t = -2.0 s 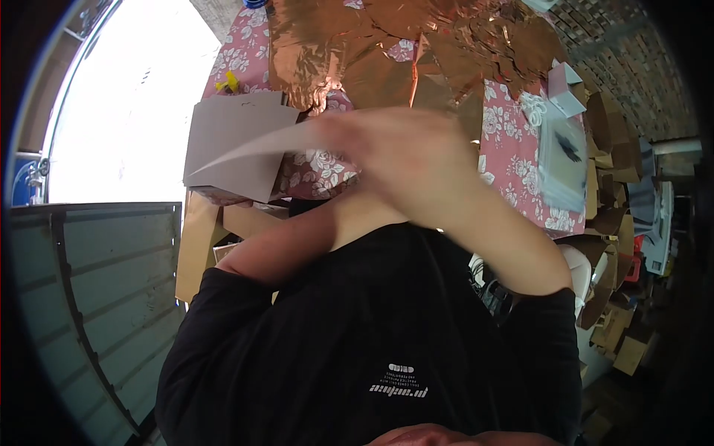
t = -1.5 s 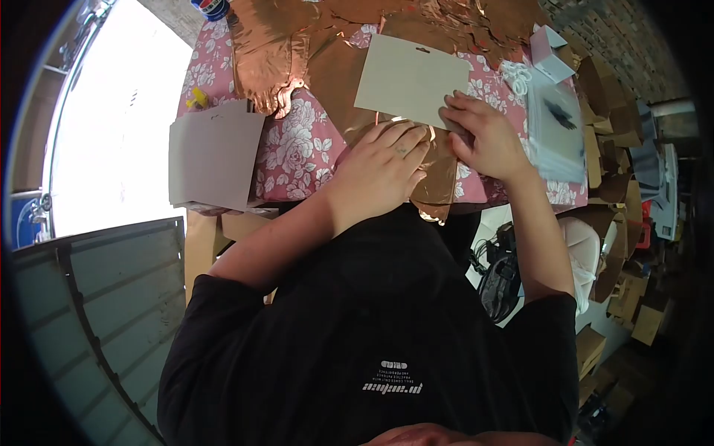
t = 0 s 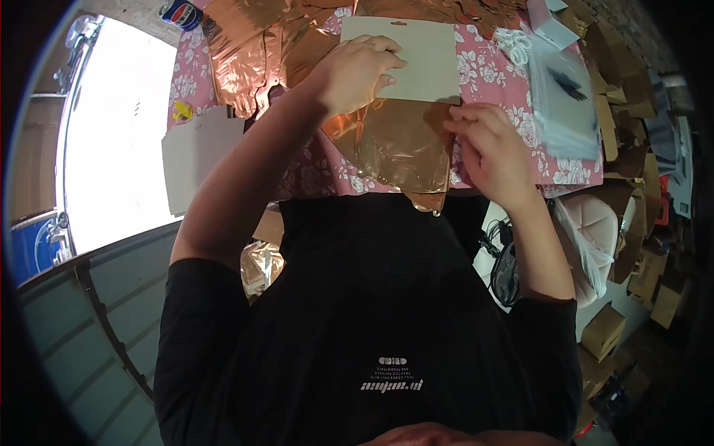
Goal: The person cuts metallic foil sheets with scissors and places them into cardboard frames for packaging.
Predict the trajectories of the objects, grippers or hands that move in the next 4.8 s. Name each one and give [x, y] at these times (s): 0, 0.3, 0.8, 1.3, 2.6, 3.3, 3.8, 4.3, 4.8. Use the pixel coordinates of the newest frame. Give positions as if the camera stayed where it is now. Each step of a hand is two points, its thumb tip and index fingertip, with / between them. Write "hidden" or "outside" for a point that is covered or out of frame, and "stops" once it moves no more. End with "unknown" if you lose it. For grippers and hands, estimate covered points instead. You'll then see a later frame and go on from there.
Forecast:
yellow FALL printed card with plain back: [406, 61] [407, 61] [405, 62] [406, 62] [396, 59] [402, 49] [402, 49] [399, 51] [405, 6]
copper foil balloon sheet: [413, 128] [410, 128] [402, 126] [403, 129] [408, 62] [423, 60] [411, 57] [412, 59] [410, 38]
left hand: [389, 77]/[399, 62] [389, 77]/[400, 62] [387, 78]/[399, 62] [388, 79]/[399, 62] [388, 78]/[368, 56] [419, 122]/[422, 66] [416, 143]/[399, 85] [415, 142]/[399, 85] unknown
right hand: [468, 139]/[454, 124] [452, 161]/[430, 143] [437, 191]/[419, 151] [451, 181]/[422, 167] [463, 67]/[470, 44] [443, 123]/[440, 96] [445, 124]/[441, 97] [460, 27]/[444, 10] outside

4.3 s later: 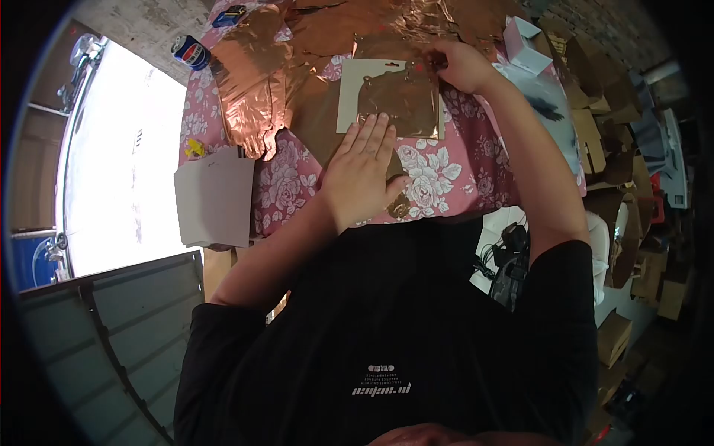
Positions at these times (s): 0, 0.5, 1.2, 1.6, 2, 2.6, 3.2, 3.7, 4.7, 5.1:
yellow FALL printed card with plain back: [389, 95] [393, 53] [404, 105] [396, 102] [394, 107] [393, 109] [407, 108] stops
copper foil balloon sheet: [399, 104] [397, 85] [394, 59] [392, 51] [386, 55] [390, 56] [387, 52] stops
right hand: [441, 68]/[427, 53] [452, 35]/[447, 26] [466, 140]/[446, 126] [422, 121]/[420, 96] [428, 125]/[416, 102] [427, 119]/[417, 100] [418, 58]/[426, 47] [398, 54]/[397, 43] [405, 63]/[410, 52] [410, 72]/[409, 55]

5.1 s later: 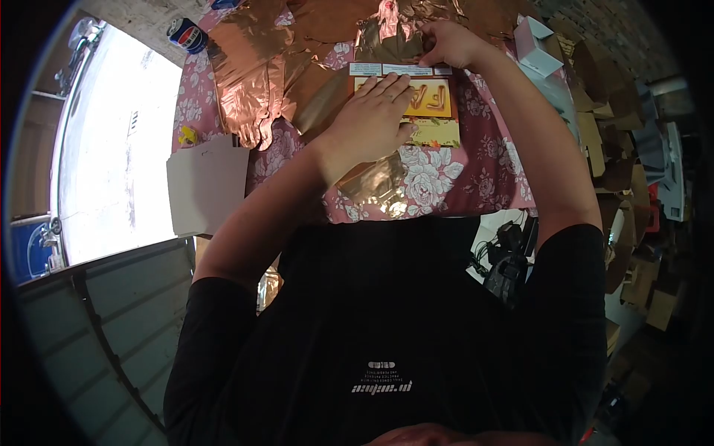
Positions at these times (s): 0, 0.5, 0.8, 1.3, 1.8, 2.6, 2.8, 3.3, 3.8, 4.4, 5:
yellow FALL printed card with plain back: [413, 105] [410, 104] [411, 105] [412, 104] [410, 104] [406, 103] [406, 103] [407, 101] [404, 102] [412, 120] [423, 129]
copper foil balloon sheet: [390, 40] [392, 38] [394, 40] [397, 41] [396, 41] [389, 42] [388, 40] [384, 35] [386, 42] [409, 83] [406, 95]
left hand: [409, 126]/[408, 88] [407, 125]/[407, 87] [406, 125]/[407, 88] [407, 124]/[408, 88] [408, 125]/[408, 88] [405, 124]/[403, 86] [405, 123]/[403, 85] [405, 122]/[403, 85] [403, 123]/[401, 85] [405, 85]/[406, 49] [396, 101]/[402, 67]
right hand: [416, 64]/[416, 47] [419, 59]/[415, 46] [426, 57]/[424, 38] [431, 56]/[435, 49] [430, 65]/[428, 51] [430, 58]/[436, 42] [416, 55]/[425, 39] [411, 57]/[410, 36] [425, 59]/[418, 45] [431, 85]/[420, 77] [439, 169]/[443, 131]

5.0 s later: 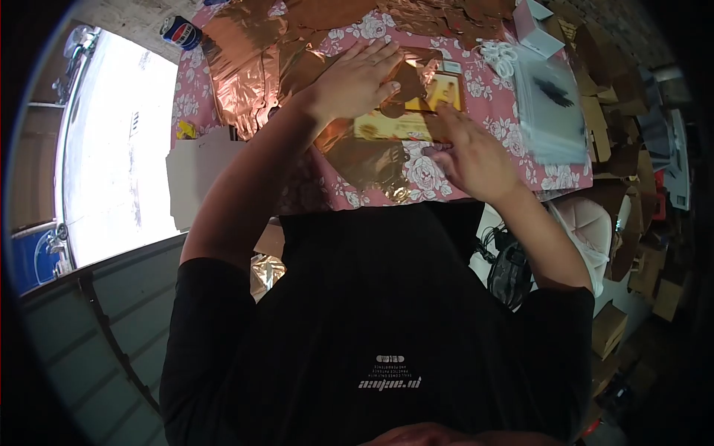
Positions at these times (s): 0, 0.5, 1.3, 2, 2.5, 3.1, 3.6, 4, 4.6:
yellow FALL printed card with plain back: [419, 108] [468, 129] [468, 129] [468, 129] [468, 129] [468, 129] [468, 129] [468, 129] [419, 31]
copper foil balloon sheet: [402, 76] [399, 75] [393, 69] [393, 75] [392, 75] [391, 75] [387, 75] [388, 75] [390, 82]
small white ribbon coil: hidden hidden hidden hidden hidden [509, 67] [432, 50] [385, 84] [385, 84]
left hand: [393, 84]/[399, 50] [394, 83]/[398, 50] [383, 94]/[386, 86] [375, 108]/[382, 94] [376, 118]/[383, 108] [379, 116]/[386, 108] [380, 115]/[382, 108] [372, 121]/[383, 105] [372, 120]/[387, 106]
right hand: [441, 152]/[443, 112] [416, 112]/[421, 87] [408, 96]/[402, 82] [401, 113]/[399, 102] [495, 71]/[507, 70] [504, 72]/[512, 72] [441, 57]/[448, 50] [458, 162]/[458, 123] [472, 82]/[453, 54]

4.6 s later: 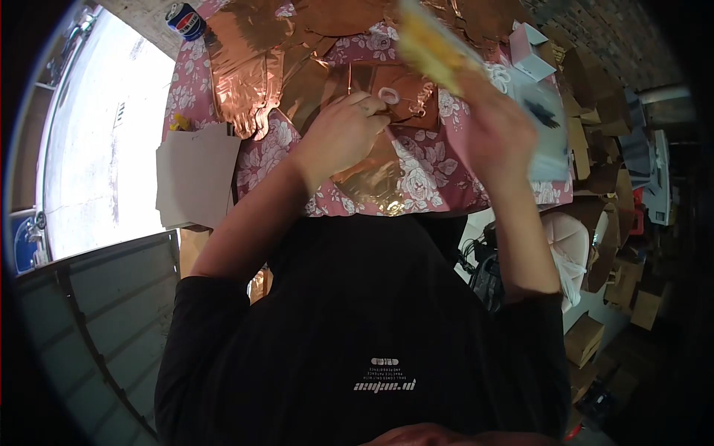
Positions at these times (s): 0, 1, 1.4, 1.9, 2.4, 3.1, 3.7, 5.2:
yellow FALL printed card with plain back: [436, 51] [392, 102] [396, 104] [402, 88] [412, 162] [405, 167] [401, 169] [408, 167]
copper foil balloon sheet: [393, 95] hidden hidden hidden [414, 156] [407, 173] [408, 179] [407, 187]
left hand: [373, 130]/[388, 117] [380, 142]/[381, 129] [380, 141]/[383, 131] [350, 111]/[351, 82] [401, 149]/[411, 139] [382, 179]/[383, 170] [384, 182]/[385, 172] [394, 169]/[397, 161]
right hand: [475, 102]/[462, 75] [412, 128]/[411, 101] [402, 103]/[391, 70] [431, 90]/[425, 70] [447, 182]/[448, 181] [447, 161]/[454, 149] [451, 156]/[459, 157] [442, 147]/[446, 130]

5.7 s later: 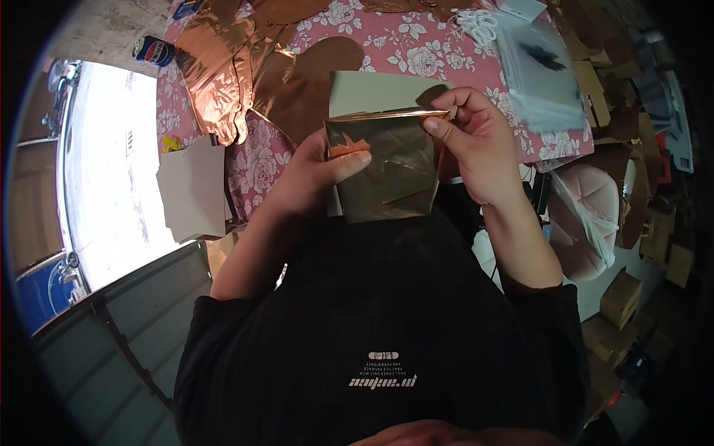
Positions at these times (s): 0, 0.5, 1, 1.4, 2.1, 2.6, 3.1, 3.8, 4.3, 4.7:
yellow FALL printed card with plain back: [388, 145] [393, 148] [405, 151] [413, 146] [440, 152] [491, 150] [559, 197] [560, 201] [516, 197] [500, 205]
copper foil balloon sheet: [386, 165] [391, 165] [397, 168] [404, 158] [435, 158] [484, 150] [557, 195] [560, 199] [516, 196] [501, 204]
clear plastic bag with black print: [541, 72] [541, 72] [541, 72] [541, 72] [541, 72] [541, 72] [547, 76] [544, 78] [410, 108] [421, 100]
left hand: [365, 154]/[370, 134] [374, 151]/[385, 142] [382, 151]/[393, 146] [376, 140]/[388, 143] [405, 139]/[413, 146] [427, 127]/[423, 120] [544, 113]/[557, 93] [550, 99]/[542, 90] [418, 162]/[428, 144] [461, 159]/[462, 136]
right hand: [426, 119]/[433, 99] [432, 119]/[434, 103] [441, 136]/[437, 122] [441, 147]/[448, 125] [458, 171]/[465, 158] [503, 174]/[515, 173] [564, 215]/[568, 211] [570, 219]/[573, 210] [534, 212]/[535, 198] [518, 222]/[521, 208]

